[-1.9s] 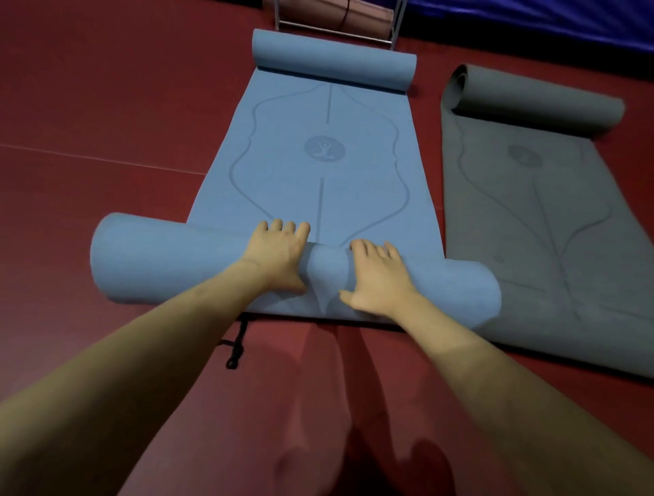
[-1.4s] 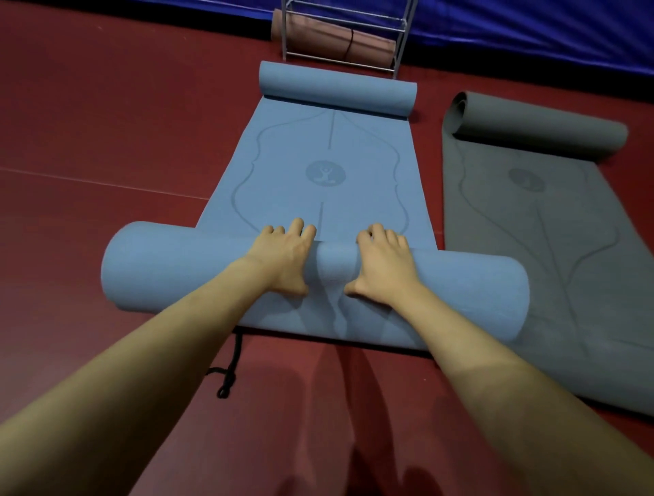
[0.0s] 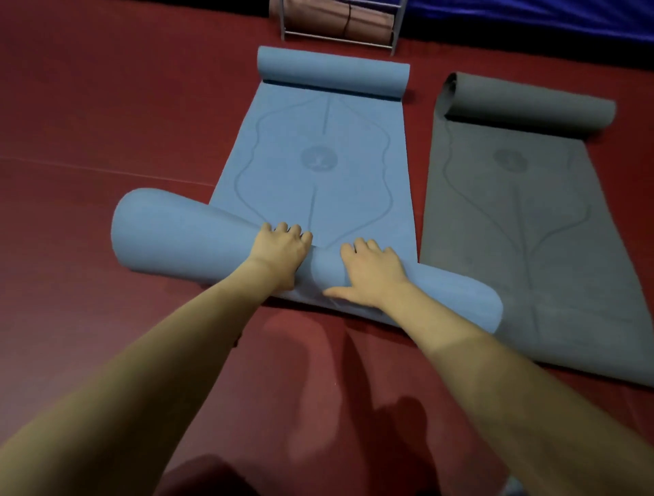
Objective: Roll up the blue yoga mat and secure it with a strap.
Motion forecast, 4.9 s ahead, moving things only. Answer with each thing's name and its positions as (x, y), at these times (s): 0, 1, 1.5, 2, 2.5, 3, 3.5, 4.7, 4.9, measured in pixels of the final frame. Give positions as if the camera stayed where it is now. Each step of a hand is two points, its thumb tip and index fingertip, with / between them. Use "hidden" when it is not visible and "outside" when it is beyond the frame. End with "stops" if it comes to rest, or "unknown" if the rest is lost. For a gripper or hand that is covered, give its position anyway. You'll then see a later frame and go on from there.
blue yoga mat: (313, 202) (274, 306) (276, 317) (277, 312) (277, 306) (281, 293) (284, 274) (275, 284) (269, 297)
left hand: (290, 271)/(297, 239) (265, 407)/(257, 363) (267, 392)/(257, 374) (269, 378)/(260, 369) (269, 362)/(257, 356) (266, 358)/(259, 340) (272, 340)/(271, 316) (250, 353)/(264, 329) (245, 378)/(262, 346)
right hand: (324, 288)/(348, 250) (277, 396)/(295, 369) (280, 400)/(300, 387) (288, 398)/(302, 375) (287, 380)/(307, 362) (290, 355)/(306, 348) (296, 348)/(301, 329) (300, 363)/(295, 336) (293, 387)/(291, 359)

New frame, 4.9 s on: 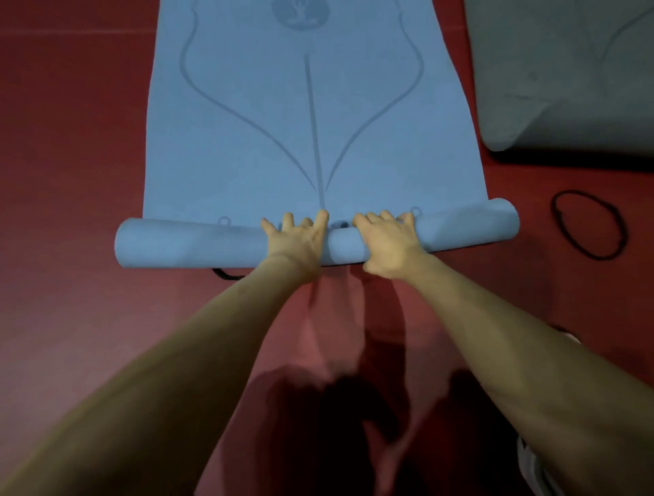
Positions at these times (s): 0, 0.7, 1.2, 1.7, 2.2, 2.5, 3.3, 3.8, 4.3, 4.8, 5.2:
blue yoga mat: (314, 151) (312, 179) (314, 169) (313, 150) (316, 134) (317, 129) (347, 171) (347, 174) (340, 143) (332, 114) (332, 116)
left hand: (309, 259)/(317, 219) (324, 285)/(329, 244) (327, 255)/(308, 229) (321, 215)/(309, 199) (300, 224)/(306, 188) (303, 221)/(305, 192) (350, 306)/(346, 260) (356, 275)/(343, 245) (339, 233)/(327, 214) (322, 226)/(322, 164) (312, 221)/(321, 178)
right hand: (369, 258)/(357, 228) (356, 277)/(355, 243) (338, 234)/(352, 230) (346, 223)/(357, 210) (345, 222)/(346, 184) (365, 218)/(351, 184) (406, 301)/(395, 262) (405, 289)/(386, 246) (367, 215)/(366, 194) (380, 213)/(357, 159) (381, 216)/(361, 172)

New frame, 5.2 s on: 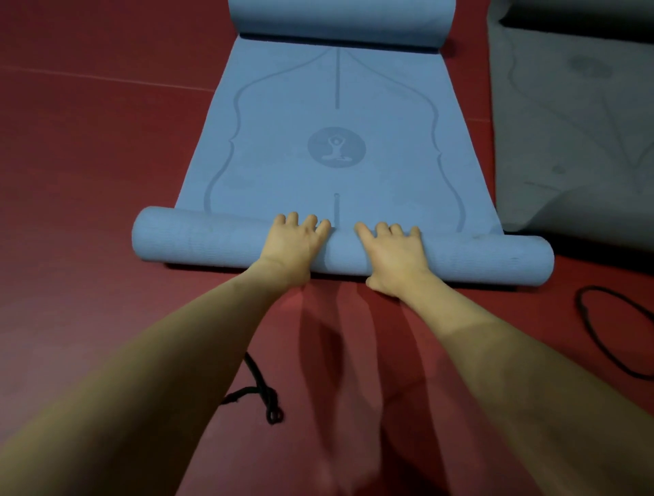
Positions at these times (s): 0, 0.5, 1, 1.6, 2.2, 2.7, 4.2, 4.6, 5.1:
blue yoga mat: (338, 166) (326, 213) (320, 251) (318, 222) (319, 195) (322, 182) (316, 247) (319, 227) (321, 200)
left hand: (302, 261)/(319, 221) (294, 342)/(313, 290) (304, 417)/(314, 347) (299, 298)/(288, 283) (306, 252)/(294, 244) (287, 271)/(304, 214) (311, 338)/(297, 293) (306, 296)/(294, 286) (306, 274)/(301, 213)
right hand: (374, 271)/(360, 223) (364, 353)/(355, 300) (372, 410)/(344, 337) (342, 337)/(351, 286) (351, 308)/(359, 268) (365, 284)/(355, 219) (355, 343)/(353, 299) (344, 329)/(357, 278) (352, 297)/(351, 226)

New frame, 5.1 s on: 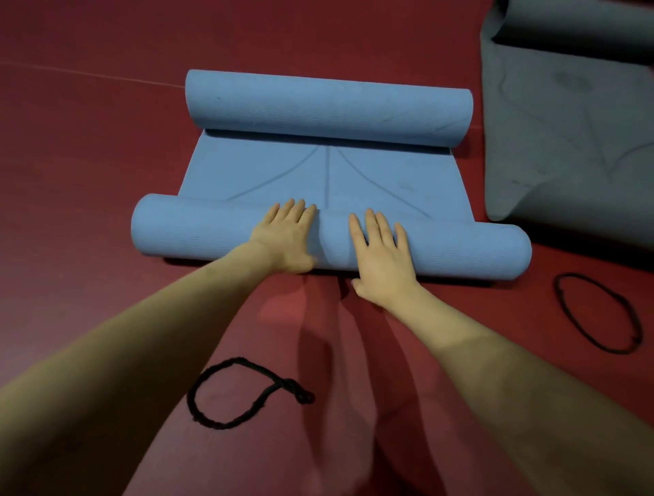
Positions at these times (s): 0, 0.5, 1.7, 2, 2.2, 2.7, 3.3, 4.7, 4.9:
blue yoga mat: (329, 189) (329, 181) (322, 275) (325, 258) (327, 247) (329, 229) (325, 254) (333, 256) (334, 255)
left hand: (314, 254)/(311, 200) (300, 253)/(310, 193) (300, 378)/(297, 304) (307, 312)/(304, 269) (310, 251)/(298, 231) (308, 287)/(317, 210) (304, 316)/(316, 245) (319, 284)/(309, 236) (297, 317)/(308, 235)
right hand: (354, 276)/(355, 212) (357, 259)/(356, 199) (348, 383)/(351, 317) (340, 321)/(340, 271) (351, 310)/(353, 280) (351, 297)/(352, 219) (355, 321)/(347, 245) (347, 332)/(350, 242) (348, 323)/(350, 241)

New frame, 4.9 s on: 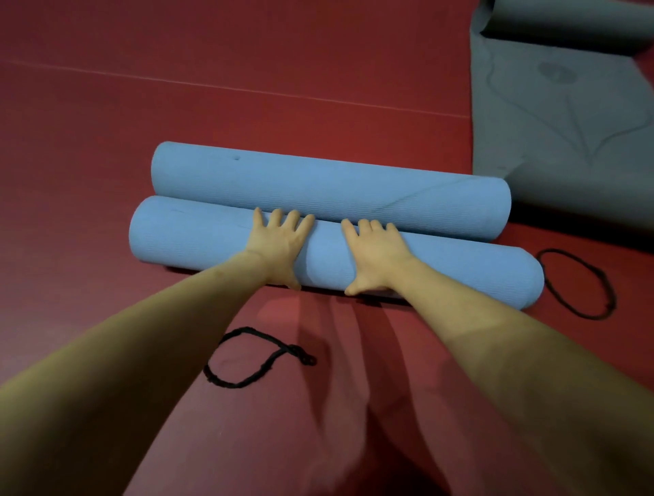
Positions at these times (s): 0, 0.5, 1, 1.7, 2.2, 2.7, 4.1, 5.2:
blue yoga mat: (333, 230) (331, 272) (327, 272) (329, 234) (328, 220) (328, 221) (335, 259) (341, 202)
left hand: (300, 287)/(309, 212) (299, 331)/(302, 266) (300, 342)/(299, 268) (307, 229)/(299, 212) (302, 197)/(296, 179) (296, 267)/(305, 196) (306, 270)/(301, 231) (325, 198)/(317, 174)
right hand: (347, 291)/(347, 217) (351, 332)/(347, 265) (343, 253)/(350, 247) (347, 210)/(363, 184) (338, 275)/(339, 200) (339, 269)/(336, 200) (359, 214)/(367, 195) (352, 219)/(367, 191)

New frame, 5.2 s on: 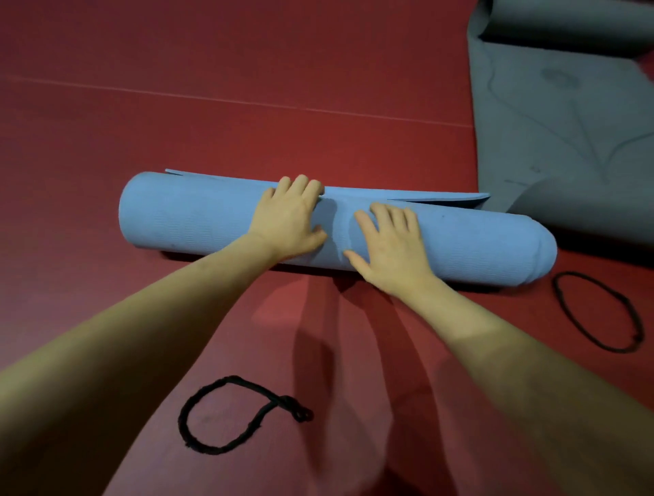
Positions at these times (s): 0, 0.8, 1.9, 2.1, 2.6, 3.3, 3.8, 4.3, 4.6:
blue yoga mat: (337, 230) (342, 217) (327, 317) (330, 315) (329, 298) (332, 269) (322, 296) (318, 295) (316, 302)
left hand: (318, 227)/(309, 199) (306, 237)/(320, 180) (302, 367)/(304, 274) (303, 366)/(305, 274) (313, 325)/(313, 249) (308, 254)/(283, 228) (294, 253)/(219, 288) (292, 256)/(221, 281) (286, 261)/(209, 295)
right hand: (349, 250)/(366, 217) (363, 258)/(371, 196) (340, 269)/(354, 270) (344, 264)/(350, 258) (349, 259)/(357, 241) (351, 310)/(349, 224) (307, 333)/(339, 259) (292, 330)/(321, 260) (293, 336)/(317, 261)

